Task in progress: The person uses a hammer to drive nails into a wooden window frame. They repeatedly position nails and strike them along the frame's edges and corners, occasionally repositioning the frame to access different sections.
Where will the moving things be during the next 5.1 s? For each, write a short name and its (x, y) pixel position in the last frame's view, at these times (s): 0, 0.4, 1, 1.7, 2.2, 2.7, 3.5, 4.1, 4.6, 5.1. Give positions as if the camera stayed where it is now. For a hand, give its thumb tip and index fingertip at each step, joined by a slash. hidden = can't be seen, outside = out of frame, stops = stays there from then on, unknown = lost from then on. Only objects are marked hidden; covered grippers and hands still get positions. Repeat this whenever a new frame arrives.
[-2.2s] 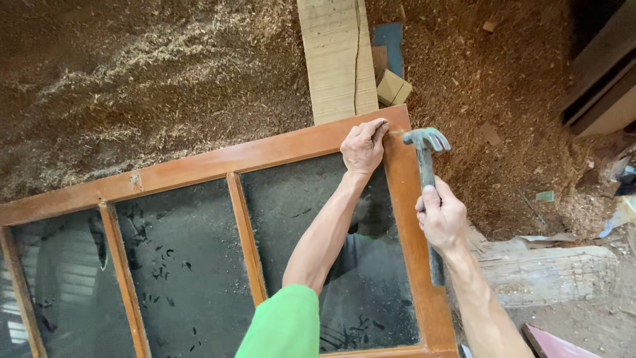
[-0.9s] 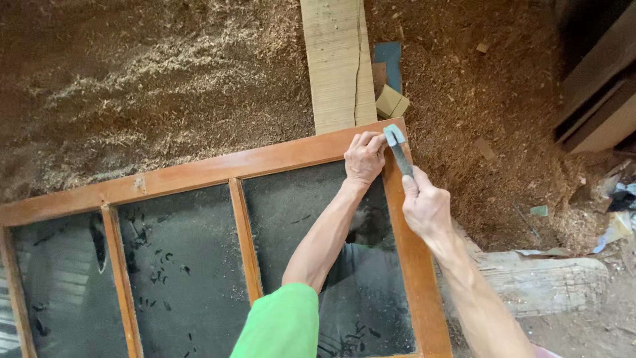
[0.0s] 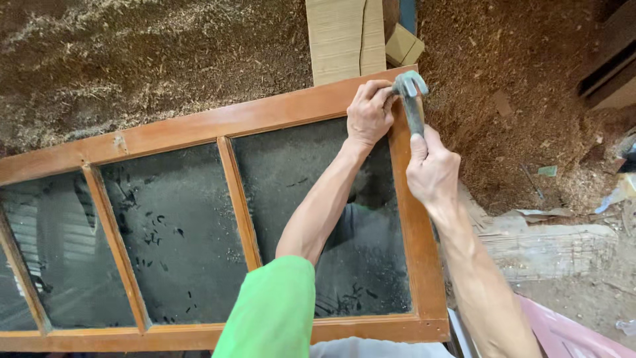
claw hammer: (416, 124) (413, 122) (431, 169) (437, 167) (429, 137) (418, 121) (425, 126) (455, 198) (493, 310) outside
left hand: (395, 97)/(395, 92) (391, 93)/(392, 89) (391, 87)/(388, 83) (390, 80)/(387, 77) (393, 82)/(390, 79) (390, 86)/(393, 81) (394, 86)/(395, 81) (387, 90)/(389, 86) (407, 201)/(407, 201) (422, 229)/(417, 228)
right hand: (416, 139)/(418, 129) (414, 135)/(418, 120) (424, 173)/(417, 169) (427, 172)/(423, 169) (426, 140)/(418, 133) (421, 134)/(425, 120) (423, 131)/(426, 117) (456, 201)/(444, 194) (494, 304)/(486, 284) (474, 357)/(469, 338)

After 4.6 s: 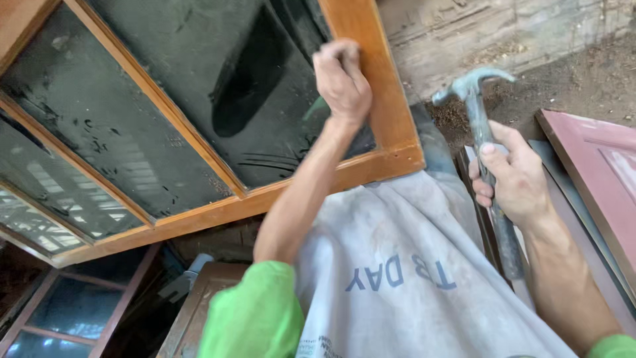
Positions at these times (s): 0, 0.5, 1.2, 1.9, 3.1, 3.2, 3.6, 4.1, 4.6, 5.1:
claw hammer: (488, 154) (472, 217) (479, 228) (494, 214) (563, 216) (484, 207) (492, 201) (471, 221) (491, 180) (403, 160)
wooden window frame with glass panes: (164, 114) (164, 114) (154, 154) (159, 168) (267, 226) stops
long wooden side rail: (204, 217) (204, 217) (226, 312) (219, 278) (214, 238) (214, 238) (214, 238) (214, 238) (214, 238) (254, 237)
left hand: (352, 49)/(351, 49) (381, 82)/(374, 83) (367, 173)/(361, 175) (368, 174)/(363, 176) (413, 90)/(406, 88) (415, 78)/(408, 76) (414, 75)/(407, 75) (409, 72)/(402, 73) (397, 98)/(391, 96) (323, 218)/(321, 218)
right hand: (487, 147)/(481, 125) (472, 208)/(470, 190) (475, 222)/(469, 201) (500, 208)/(492, 185) (514, 191)/(507, 172) (515, 192)/(507, 174) (494, 199)/(486, 184) (469, 212)/(461, 193) (494, 189)/(481, 155) (408, 170)/(386, 152)

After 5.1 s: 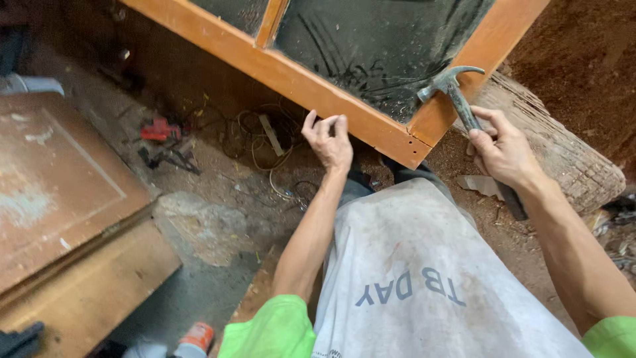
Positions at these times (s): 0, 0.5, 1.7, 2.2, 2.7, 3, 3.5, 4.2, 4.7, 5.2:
claw hammer: (475, 127) (456, 117) (467, 129) (452, 141) (464, 130) (460, 139) (503, 150) (527, 186) (524, 183) (505, 192)
long wooden side rail: (263, 66) (296, 87) (283, 77) (282, 73) (270, 70) (273, 70) (275, 65) (261, 4) outside outside
left hand: (344, 115)/(338, 116) (347, 116)/(350, 117) (354, 121)/(355, 125) (351, 122)/(353, 124) (349, 123)/(351, 124) (350, 124)/(351, 126) (353, 126)/(354, 127) (426, 105)/(422, 103) (427, 97)/(422, 97) (428, 95)/(423, 95)
right hand: (472, 135)/(469, 114) (455, 127)/(449, 105) (457, 138)/(453, 119) (455, 142)/(450, 122) (459, 142)/(456, 120) (460, 144)/(455, 125) (499, 152)/(498, 131) (521, 180)/(529, 165) (516, 177)/(515, 166) (515, 179)/(518, 167)

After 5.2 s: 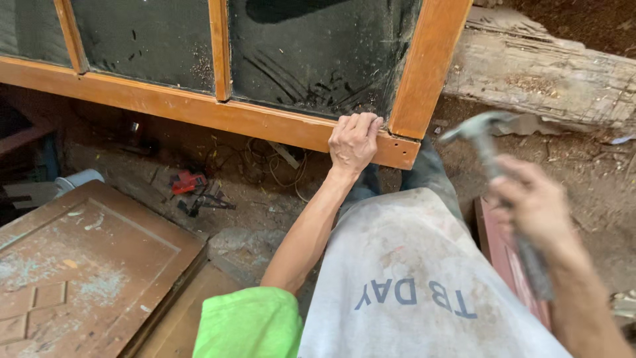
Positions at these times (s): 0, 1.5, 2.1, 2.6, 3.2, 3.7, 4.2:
claw hammer: (501, 187) (512, 177) (545, 181) (605, 160) (503, 196) (505, 175) (449, 100)
wooden window frame with glass panes: (229, 45) (229, 45) (229, 45) (229, 45) (229, 45) (229, 45) (144, 32)
long wooden side rail: (179, 107) (182, 112) (180, 109) (179, 113) (174, 113) (151, 121) (129, 138)
left hand: (380, 116)/(376, 118) (381, 118)/(376, 120) (382, 118)/(376, 121) (382, 117)/(376, 120) (385, 116)/(379, 120) (319, 144)/(317, 147) (312, 175)/(319, 170)
right hand: (505, 174)/(505, 152) (510, 175)/(524, 157) (544, 177)/(548, 154) (606, 156)/(626, 130) (501, 191)/(497, 167) (490, 174)/(492, 173) (416, 117)/(428, 100)

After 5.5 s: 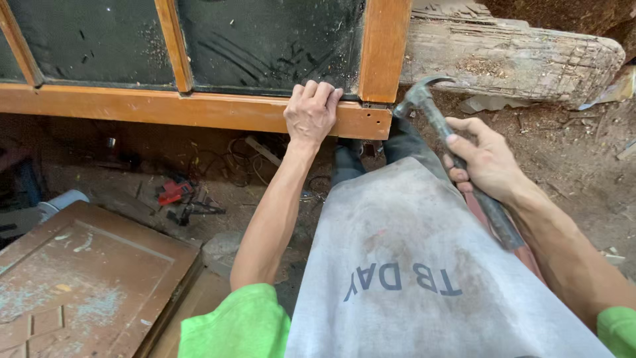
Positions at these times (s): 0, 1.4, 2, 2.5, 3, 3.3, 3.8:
claw hammer: (455, 151) (564, 114) (436, 185) (436, 120) (451, 143) (457, 156) (492, 131)
long wooden side rail: (159, 107) (136, 114) (124, 124) (157, 135) (201, 132) (151, 108) (152, 102)
left hand: (340, 92)/(329, 96) (343, 96)/(327, 103) (339, 94)/(323, 100) (336, 127)/(324, 131) (342, 116)/(331, 121) (345, 105)/(330, 107) (349, 106)/(331, 110)
right hand: (452, 141)/(445, 124) (548, 97)/(548, 74) (426, 175)/(419, 163) (429, 126)/(432, 103) (446, 134)/(441, 115) (461, 144)/(453, 127) (491, 126)/(489, 111)

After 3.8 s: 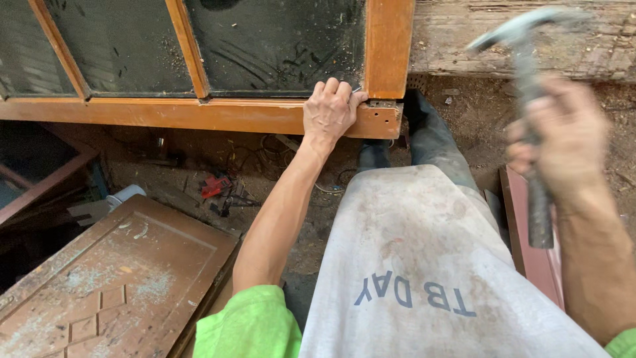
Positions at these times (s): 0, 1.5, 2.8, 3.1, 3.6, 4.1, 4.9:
claw hammer: (534, 109) (575, 100) (519, 120) (514, 109) (501, 45) (508, 29) hidden
long wooden side rail: (169, 114) (145, 121) (142, 149) (181, 133) (194, 165) (188, 174) (172, 190)
left hand: (365, 92)/(345, 98) (364, 91)/(347, 101) (305, 140)/(308, 140) (288, 151)/(303, 140) (292, 177)/(305, 164) (287, 190)/(301, 176) (279, 223)/(293, 210)
right hand: (531, 105)/(530, 85) (568, 101)/(569, 82) (509, 103)/(511, 74) (511, 118)/(519, 88) (496, 66)/(510, 36) (484, 81)/(503, 48) (358, 212)/(371, 195)

